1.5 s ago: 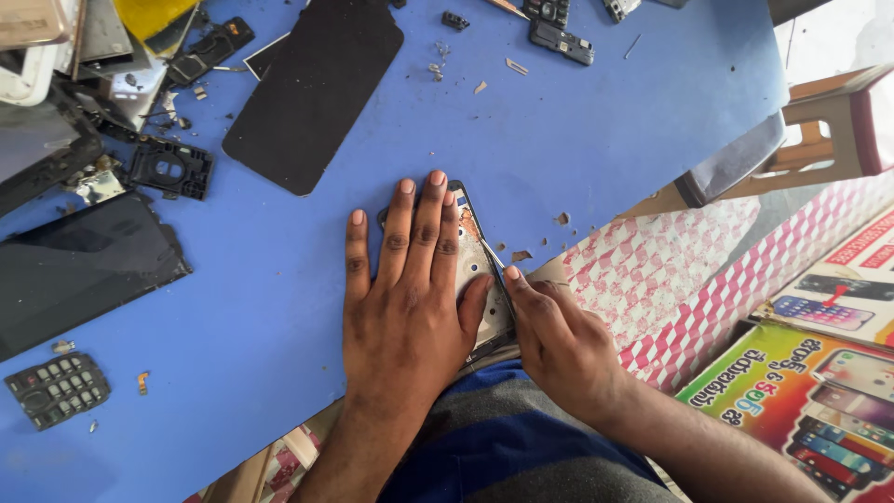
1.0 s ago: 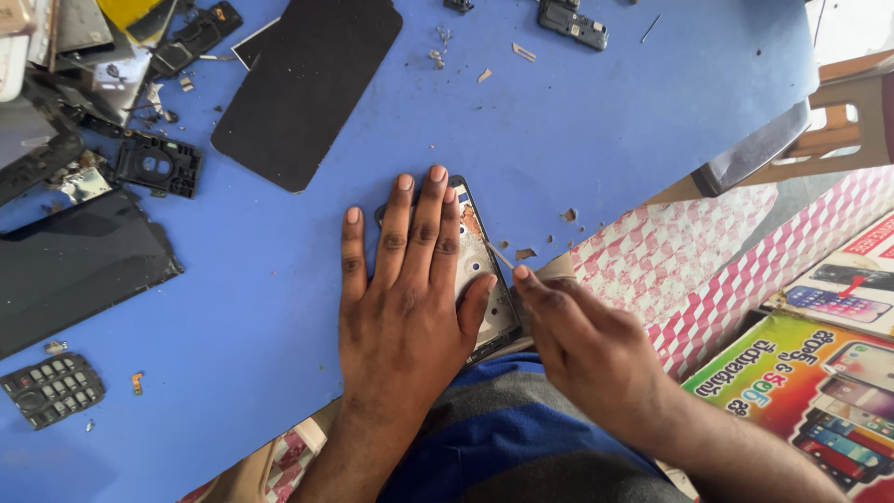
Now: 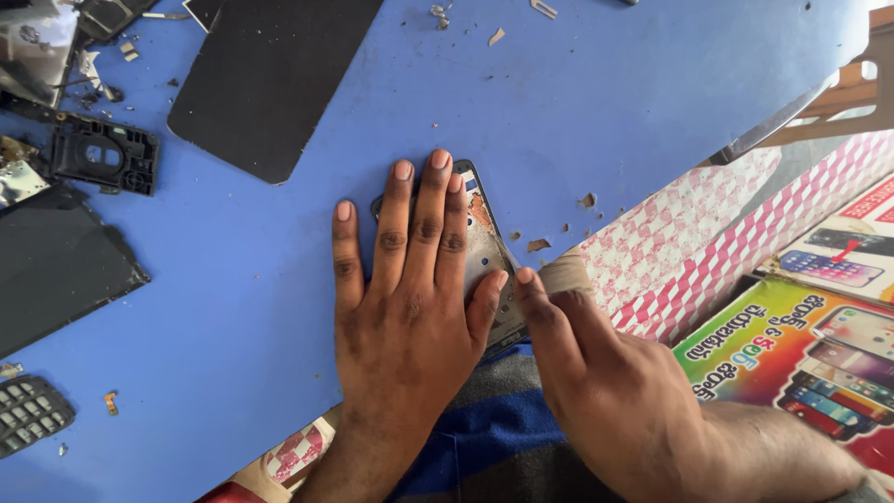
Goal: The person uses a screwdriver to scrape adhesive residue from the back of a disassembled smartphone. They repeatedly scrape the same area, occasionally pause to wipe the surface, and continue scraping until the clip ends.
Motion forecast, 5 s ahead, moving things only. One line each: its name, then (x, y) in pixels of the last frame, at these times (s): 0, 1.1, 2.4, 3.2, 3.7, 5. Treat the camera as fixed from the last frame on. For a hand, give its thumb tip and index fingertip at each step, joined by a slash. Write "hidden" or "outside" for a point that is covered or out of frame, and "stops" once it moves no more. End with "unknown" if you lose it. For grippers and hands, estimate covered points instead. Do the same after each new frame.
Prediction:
smartphone frame with exposed metal plate: (451, 261) (458, 271) (451, 275) stops
right hand: (548, 346)/(530, 274) (564, 316)/(537, 268) (554, 303)/(520, 260) (556, 314)/(522, 269) (546, 319)/(512, 270) (536, 305)/(513, 258)

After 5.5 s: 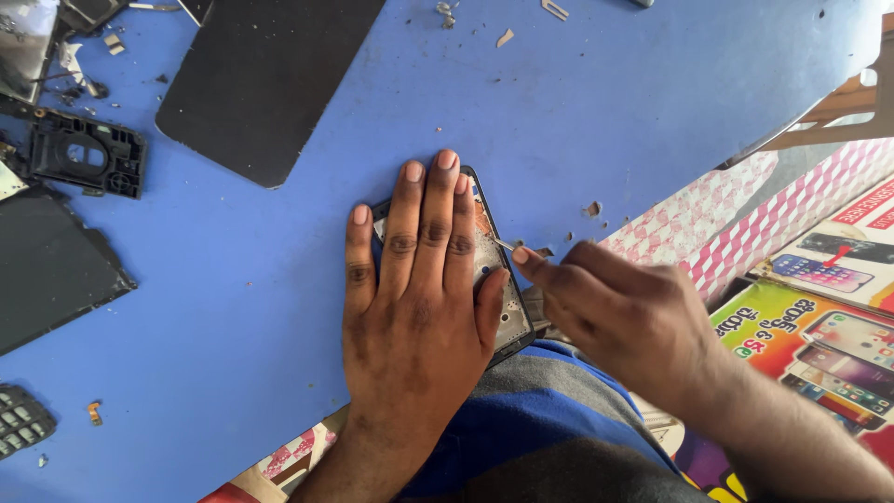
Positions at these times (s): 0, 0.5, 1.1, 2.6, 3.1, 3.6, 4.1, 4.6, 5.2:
black and white precision screwdriver: (507, 247) (501, 251) (497, 247) (791, 311) (598, 269) (597, 241) (592, 242) (589, 250) (588, 251)
smartphone frame with exposed metal plate: (453, 271) (452, 272) (448, 271) (475, 280) (470, 269) stops
left hand: (504, 266)/(454, 183) (501, 263)/(454, 187) (498, 261)/(452, 183) (485, 266)/(470, 226) (490, 245)/(490, 228) (482, 235)/(480, 221) (485, 226)/(482, 215) (485, 217)/(482, 209) (485, 210)/(483, 209)
right hand: (542, 291)/(523, 259) (535, 317)/(515, 264) (531, 318)/(509, 259) (866, 358)/(773, 322) (544, 260)/(551, 247) (543, 238)/(550, 223) (543, 242)/(545, 228) stops

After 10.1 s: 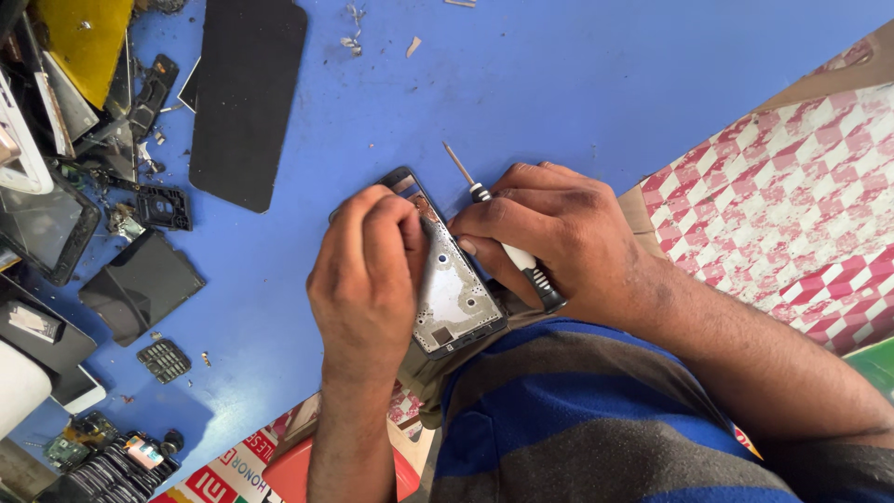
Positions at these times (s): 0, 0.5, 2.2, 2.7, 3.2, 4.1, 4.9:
black and white precision screwdriver: (508, 239) (510, 239) hidden hidden hidden (605, 178) (581, 169)
smartphone frame with exposed metal plate: (419, 268) (412, 260) (412, 260) (412, 260) (412, 260) (417, 261) (423, 249)
left hand: (406, 208)/(399, 212) (386, 206)/(383, 201) (82, 455)/(77, 458) (105, 437)/(93, 428) (73, 459)/(85, 473) (429, 292)/(373, 241) (447, 199)/(425, 194)

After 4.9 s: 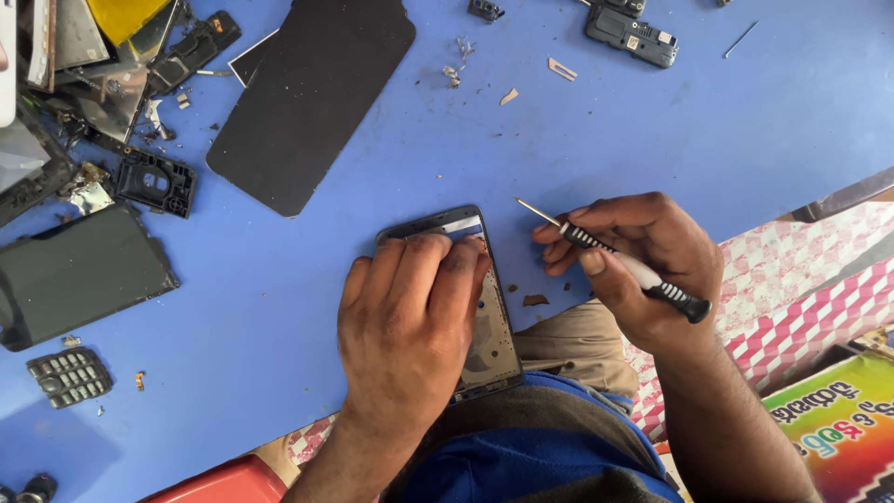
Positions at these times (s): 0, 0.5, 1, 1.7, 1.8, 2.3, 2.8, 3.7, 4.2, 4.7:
black and white precision screwdriver: (619, 263) (627, 261) (629, 261) (609, 263) (595, 267) (577, 258) (607, 251) (632, 237) (627, 236) (632, 226)
smartphone frame with exposed metal plate: (450, 305) (452, 305) (454, 305) (455, 330) (455, 330) (449, 333) (455, 326) stops
left hand: (483, 260)/(464, 251) (479, 254)/(469, 245) (473, 239)/(462, 239) (518, 305)/(505, 291) (514, 312)/(498, 305) (504, 302)/(492, 298) (442, 313)/(420, 318) (400, 221)/(381, 225) (250, 318)/(226, 322) (276, 291)/(253, 291)
right hand: (586, 247)/(586, 219) (590, 244)/(589, 218) (593, 243)/(592, 214) (563, 260)/(577, 211) (546, 257)/(561, 212) (532, 283)/(541, 216) (560, 237)/(566, 197) (591, 223)/(590, 188) (588, 229)/(592, 186) (602, 224)/(604, 191)

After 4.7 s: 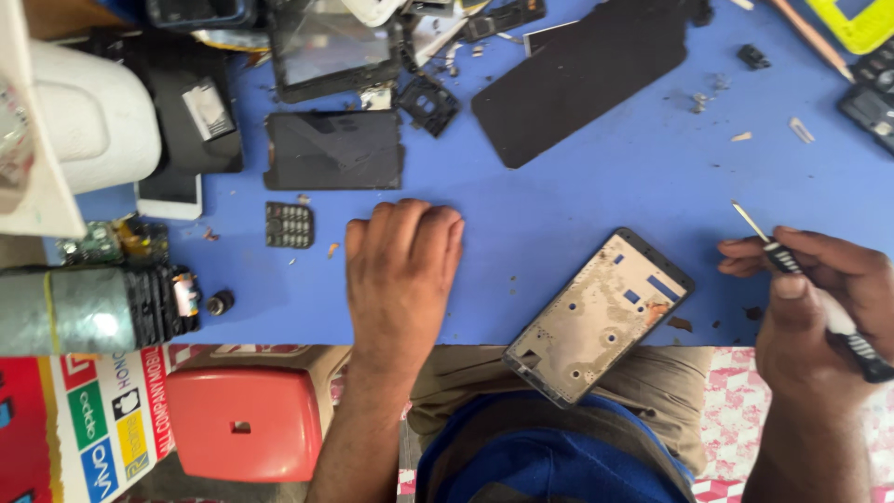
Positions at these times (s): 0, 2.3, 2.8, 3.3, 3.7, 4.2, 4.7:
black and white precision screwdriver: (816, 295) hidden hidden hidden (815, 302) outside outside
smartphone frame with exposed metal plate: (598, 317) (598, 317) (598, 317) (598, 317) (598, 317) (591, 330) (327, 290)
left hand: (462, 228)/(451, 220) (181, 243)/(179, 248) (199, 251)/(181, 259) (228, 259)/(193, 273) (350, 286)/(319, 267) (539, 390)/(561, 352) (301, 318)/(310, 283)

